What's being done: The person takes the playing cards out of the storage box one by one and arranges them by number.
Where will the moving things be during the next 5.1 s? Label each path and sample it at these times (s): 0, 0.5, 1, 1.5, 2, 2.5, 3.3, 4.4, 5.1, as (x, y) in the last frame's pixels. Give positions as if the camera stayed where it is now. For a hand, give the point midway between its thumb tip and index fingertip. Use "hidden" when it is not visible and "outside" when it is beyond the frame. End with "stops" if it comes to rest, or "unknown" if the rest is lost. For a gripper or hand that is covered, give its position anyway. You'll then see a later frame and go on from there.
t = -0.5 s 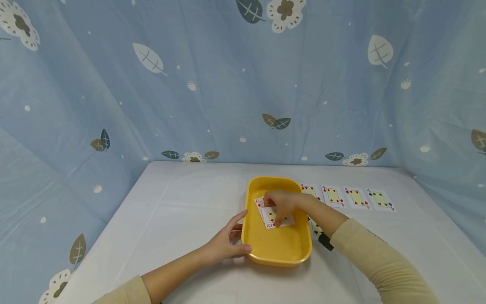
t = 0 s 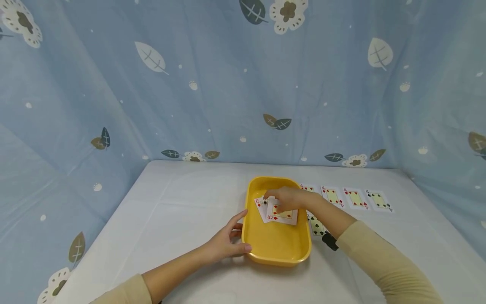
five of diamonds card: (282, 215) (283, 213) (277, 208) (277, 205) (287, 206) (308, 206) (337, 205) (376, 220) (376, 228)
right hand: (269, 209) (272, 205) (273, 199) (276, 195) (287, 195) (310, 196) (338, 196) (378, 211) (378, 221)

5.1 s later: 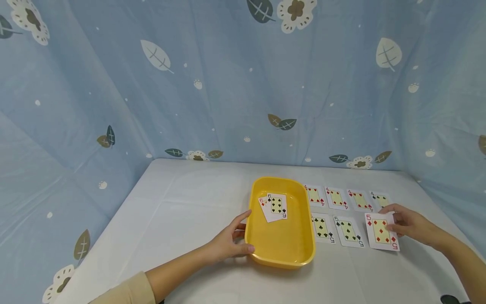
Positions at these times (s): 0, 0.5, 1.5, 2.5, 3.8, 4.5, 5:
right hand: (383, 223) (380, 226) (376, 226) (357, 208) (315, 201) (293, 197) (281, 197)

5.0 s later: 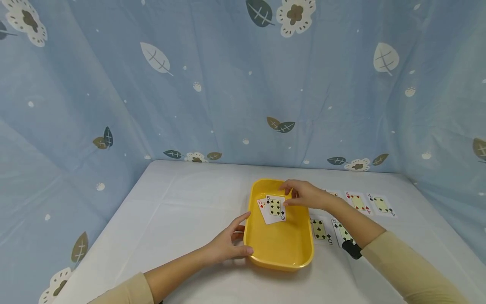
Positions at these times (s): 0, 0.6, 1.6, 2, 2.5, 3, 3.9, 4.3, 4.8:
six of spades card: (276, 208) (276, 208) (274, 211) (270, 208) (269, 204) (276, 200) (300, 205) (314, 212) (331, 230)
right hand: (280, 199) (273, 201) (272, 211) (267, 203) (268, 196) (276, 192) (302, 196) (318, 204) (335, 223)

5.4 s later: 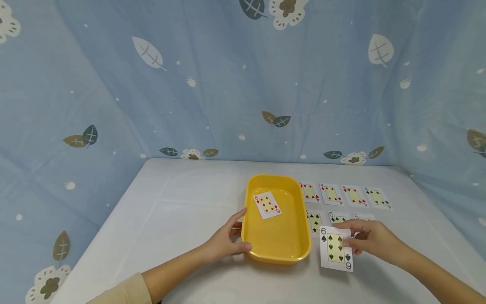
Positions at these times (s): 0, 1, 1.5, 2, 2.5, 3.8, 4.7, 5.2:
six of spades card: (336, 248) (327, 265) stops
right hand: (338, 237) (327, 256) (323, 257) (323, 257) (324, 237) (289, 192) (269, 197) (264, 202)

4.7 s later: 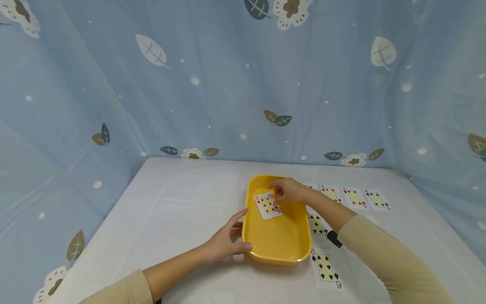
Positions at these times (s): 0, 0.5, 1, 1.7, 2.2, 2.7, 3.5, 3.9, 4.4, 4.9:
six of diamonds card: (268, 205) (268, 207) (268, 211) (268, 212) (272, 206) (277, 206) (307, 215) (331, 221) (351, 239) (364, 256)
right hand: (270, 198) (265, 203) (264, 208) (268, 202) (272, 196) (280, 195) (312, 204) (339, 211) (358, 226) (367, 242)

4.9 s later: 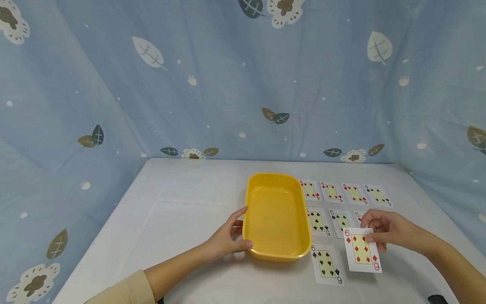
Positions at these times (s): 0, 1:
six of diamonds card: (362, 250) (362, 266)
right hand: (366, 237) (364, 255)

